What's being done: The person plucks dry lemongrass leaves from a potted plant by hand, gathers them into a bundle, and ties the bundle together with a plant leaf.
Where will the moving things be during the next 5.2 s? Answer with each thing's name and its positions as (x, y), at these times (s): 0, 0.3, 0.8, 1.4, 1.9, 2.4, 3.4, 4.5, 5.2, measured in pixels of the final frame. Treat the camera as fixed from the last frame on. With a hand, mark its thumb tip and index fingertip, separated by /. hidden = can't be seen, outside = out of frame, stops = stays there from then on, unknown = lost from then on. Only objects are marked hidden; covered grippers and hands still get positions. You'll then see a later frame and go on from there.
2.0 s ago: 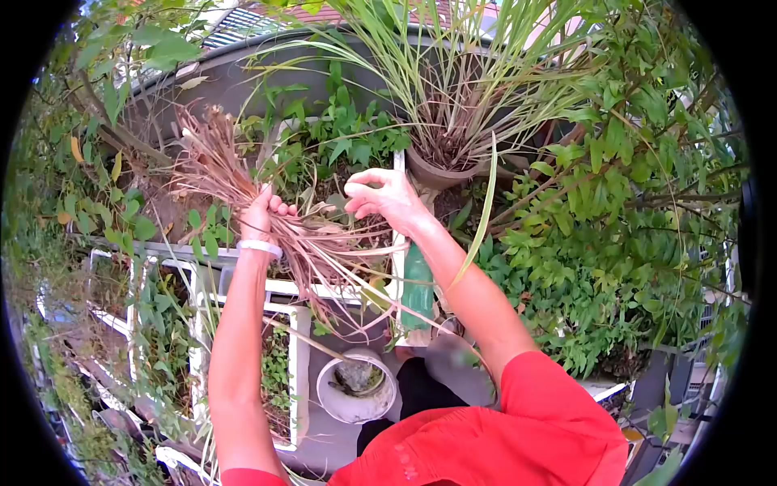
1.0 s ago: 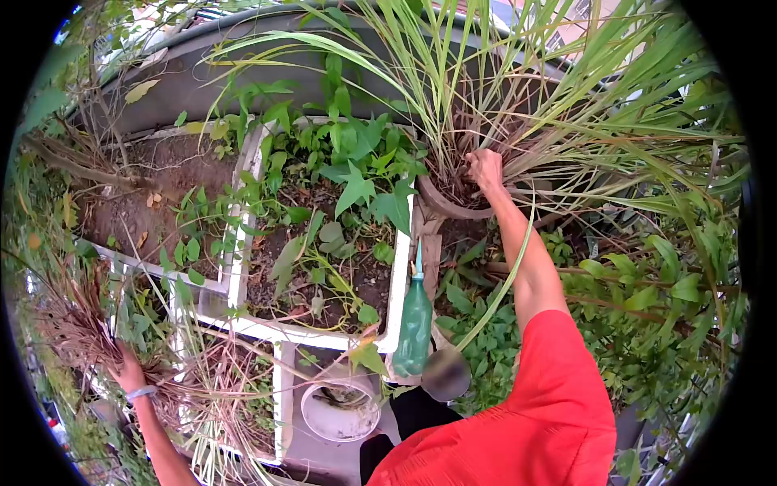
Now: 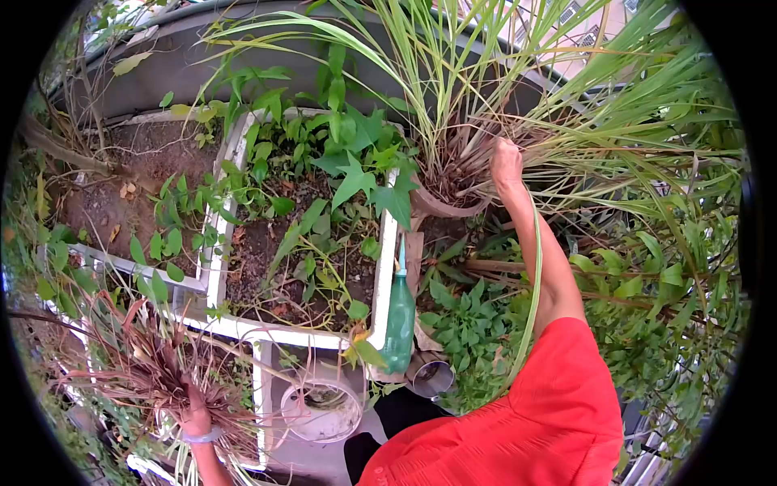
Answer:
bundle of dry lemongrass leaves: (170, 379) (169, 379) (172, 376) (177, 371) (276, 344) (300, 365) (260, 338) (257, 329) (266, 327)
left hand: (188, 385)/(176, 376) (187, 383)/(172, 375) (192, 379)/(177, 370) (205, 379)/(201, 376) (320, 349)/(323, 326) (318, 352)/(317, 338) (274, 331)/(275, 336) (277, 323)/(279, 335) (287, 321)/(288, 332)
right hand: (498, 151)/(498, 146) (488, 133)/(495, 126) (482, 132)/(479, 127) (410, 260)/(405, 265) (326, 349)/(321, 345) (334, 374)/(331, 362) (454, 194)/(456, 198) (447, 163)/(452, 161) (446, 179)/(443, 199)

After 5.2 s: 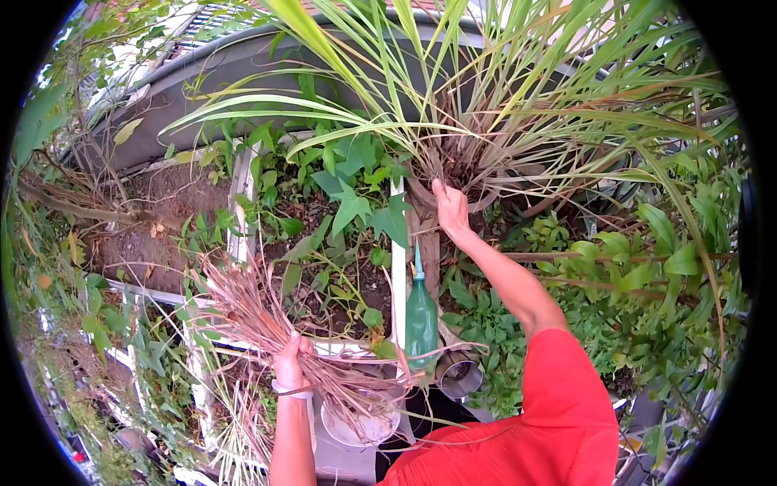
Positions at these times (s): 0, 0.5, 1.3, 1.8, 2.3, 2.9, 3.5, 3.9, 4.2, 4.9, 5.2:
bundle of dry lemongrass leaves: (277, 340) (277, 341) (352, 249) (420, 99) (428, 100) (402, 102) (395, 173) (312, 338) (239, 453) (214, 485) outside
left hand: (295, 334)/(297, 344) (294, 337)/(296, 348) (395, 283)/(379, 284) (442, 116)/(402, 112) (444, 117)/(423, 106) (416, 115)/(400, 104) (425, 183)/(424, 192) (339, 342)/(354, 326) (250, 436)/(267, 430) (211, 476)/(219, 480) (220, 482)/outside
right hand: (436, 179)/(440, 199) (437, 114)/(444, 117) (435, 123)/(435, 123) (450, 130)/(446, 133) (452, 153)/(454, 155) (475, 165)/(479, 171) (434, 176)/(431, 194) (350, 364)/(354, 346) (274, 475)/(281, 459) outside (399, 432)/(407, 411)

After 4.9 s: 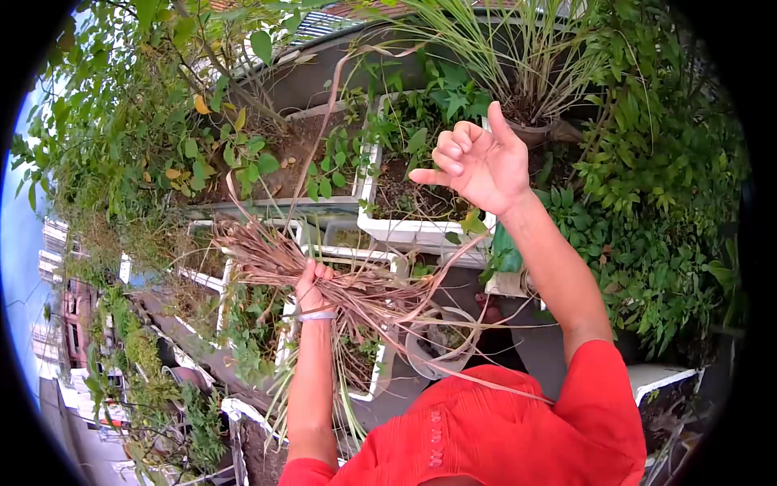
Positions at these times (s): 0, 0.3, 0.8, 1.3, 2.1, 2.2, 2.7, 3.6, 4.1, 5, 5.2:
bundle of dry lemongrass leaves: (303, 275) (312, 273) (273, 329) (267, 335) (258, 343) (253, 348) (245, 345) (243, 345) (247, 331) (292, 301) (299, 282)
left hand: (308, 258)/(313, 266) (318, 256)/(325, 267) (266, 310)/(273, 320) (251, 314)/(258, 325) (240, 324)/(245, 327) (238, 324)/(244, 335) (240, 328)/(247, 335) (257, 329)/(252, 332) (258, 321)/(257, 325) (307, 295)/(303, 296) (317, 279)/(309, 283)
right hand: (499, 101)/(475, 147) (486, 200)/(492, 194) (569, 298)/(542, 303) (563, 314)/(538, 327) (574, 313)/(549, 318) (533, 335)/(531, 341) (655, 465)/(628, 475) unknown

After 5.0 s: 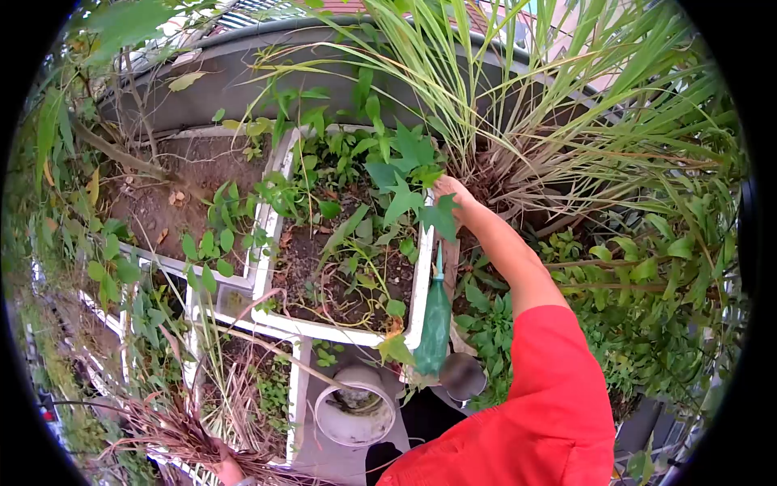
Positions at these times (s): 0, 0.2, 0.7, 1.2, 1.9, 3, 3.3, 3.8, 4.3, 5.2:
bundle of dry lemongrass leaves: (200, 447) (202, 434) (216, 420) (216, 415) (243, 393) (255, 361) (260, 359) (275, 366) (346, 339) (290, 418)
green lemongrass stalk: hidden hidden hidden hidden hidden hidden hidden (470, 118) (417, 269) (393, 430)
left hand: (214, 440)/(209, 436) (220, 431)/(212, 429) (229, 416)/(226, 414) (232, 415)/(227, 416) (275, 390)/(274, 386) (275, 355)/(278, 355) (285, 354)/(288, 354) (299, 359)/(300, 357) (388, 344)/(382, 338) (328, 418)/(326, 407)
right hand: (443, 202)/(440, 190) (452, 151)/(450, 133) (497, 151)/(517, 138) (464, 116)/(470, 104) (415, 200)/(414, 211) (446, 157)/(452, 145) (440, 207)/(441, 204) (472, 150)/(480, 157) (435, 282)/(441, 283) (358, 425)/(355, 413)

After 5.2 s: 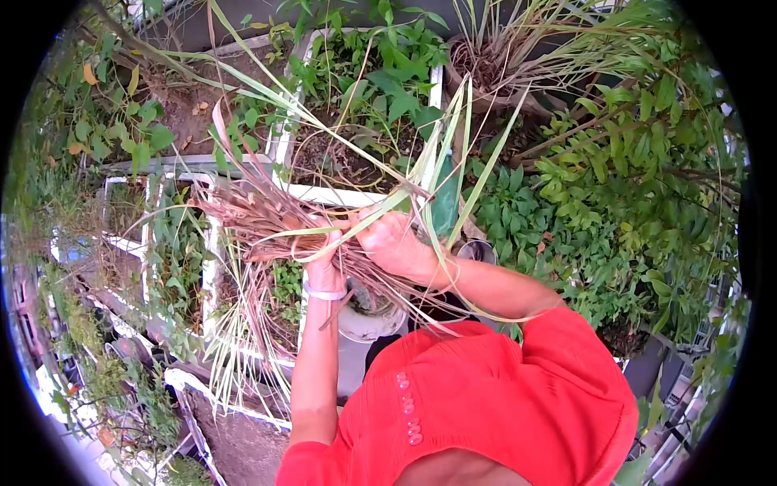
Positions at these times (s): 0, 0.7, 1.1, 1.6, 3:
bundle of dry lemongrass leaves: (297, 233) (231, 404) (222, 431) outside (155, 332)
green lemongrass stalk: (395, 200) (264, 344) (216, 370) (198, 363) (256, 274)
left hand: (335, 232)/(334, 222) (239, 397)/(238, 393) (228, 422)/(226, 418) outside (202, 349)/(175, 345)
right hand: (363, 237)/(361, 220) (284, 318)/(301, 313) (238, 357)/(252, 355) (209, 333)/(211, 330) (464, 108)/(452, 97)

